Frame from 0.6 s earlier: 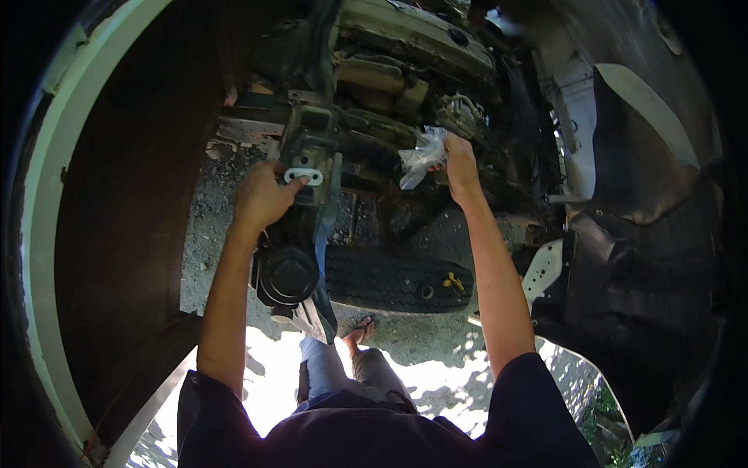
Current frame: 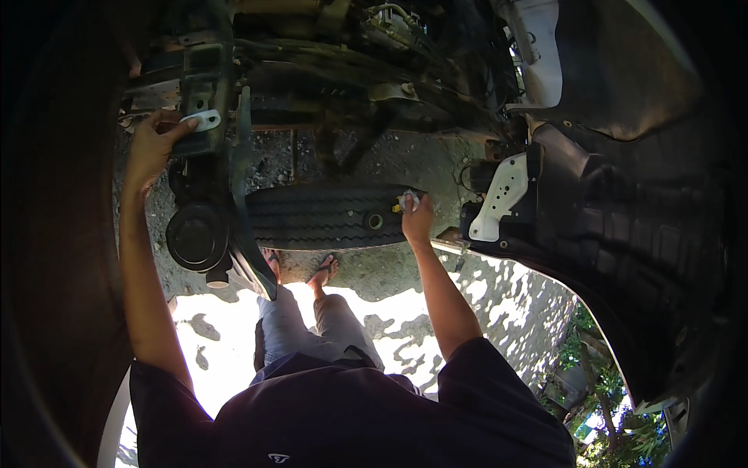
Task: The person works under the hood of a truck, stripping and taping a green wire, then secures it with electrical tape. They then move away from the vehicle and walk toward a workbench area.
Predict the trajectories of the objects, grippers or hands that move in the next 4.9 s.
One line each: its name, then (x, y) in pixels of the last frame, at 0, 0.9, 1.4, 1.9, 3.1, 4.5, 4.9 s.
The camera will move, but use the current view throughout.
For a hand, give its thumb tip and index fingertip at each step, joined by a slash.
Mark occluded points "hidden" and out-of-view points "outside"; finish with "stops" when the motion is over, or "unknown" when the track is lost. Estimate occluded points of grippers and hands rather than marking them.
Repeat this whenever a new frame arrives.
small white oval plate with holes: (202, 121) hidden hidden hidden (455, 296) (533, 267) (543, 232)
yellow-handled cutting tool: (399, 207) (414, 341) hidden hidden hidden hidden (570, 266)
black electrical tape roll: (375, 220) (375, 220) (373, 227) hidden hidden (538, 261) (548, 225)
left hand: (194, 121)/(185, 122) (362, 248)/(356, 232) (370, 242)/(367, 225) (261, 328)/(248, 319) (469, 303)/(455, 294) (539, 266)/(531, 260) (519, 256)/(512, 255)
right hand: (408, 198)/(419, 198) (407, 341)/(417, 346) (399, 408)/(408, 413) (369, 430)/(371, 434) (377, 397)/(371, 401) (507, 330)/(504, 335) (565, 266)/(564, 269)

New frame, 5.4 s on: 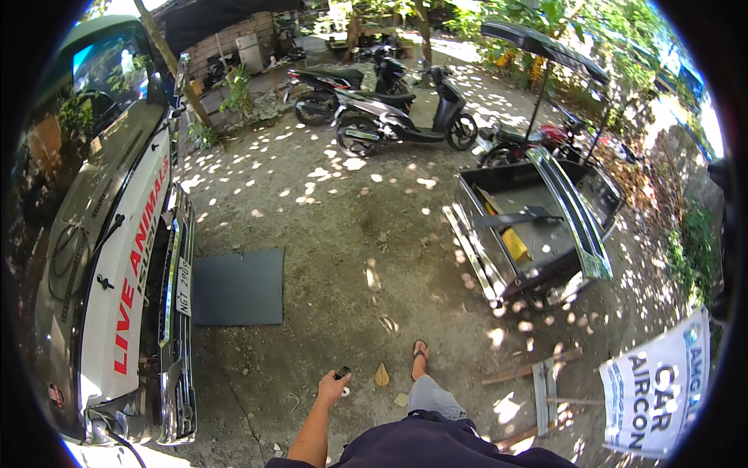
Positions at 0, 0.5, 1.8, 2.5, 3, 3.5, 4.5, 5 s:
small white oval plate with holes: (345, 392) (334, 385) hidden hidden hidden hidden (267, 82) (269, 77)
clear plastic bag: hidden (462, 270) hidden hidden (277, 97) (282, 91) (295, 71) (281, 71)
yellow-handled cutting tool: hidden hidden (326, 132) (292, 108) (275, 97) (281, 91) (294, 72) (279, 72)
black electrical tape roll: (342, 373) (324, 374) hidden (231, 142) (241, 122) (250, 107) (264, 81) (268, 76)
left hand: (348, 378)/(339, 380) (330, 371)/(328, 377) (267, 216)/(264, 223) (234, 140)/(232, 144) (229, 155)/(226, 159) (251, 106)/(249, 109) (267, 80)/(266, 82) (271, 78)/(268, 76)
right hand: (472, 443)/(477, 444) (459, 268)/(462, 268) (324, 132)/(330, 133) (316, 143)/(319, 145) (274, 98)/(277, 99) (278, 92)/(281, 94) (292, 72)/(295, 73) (280, 72)/(282, 72)

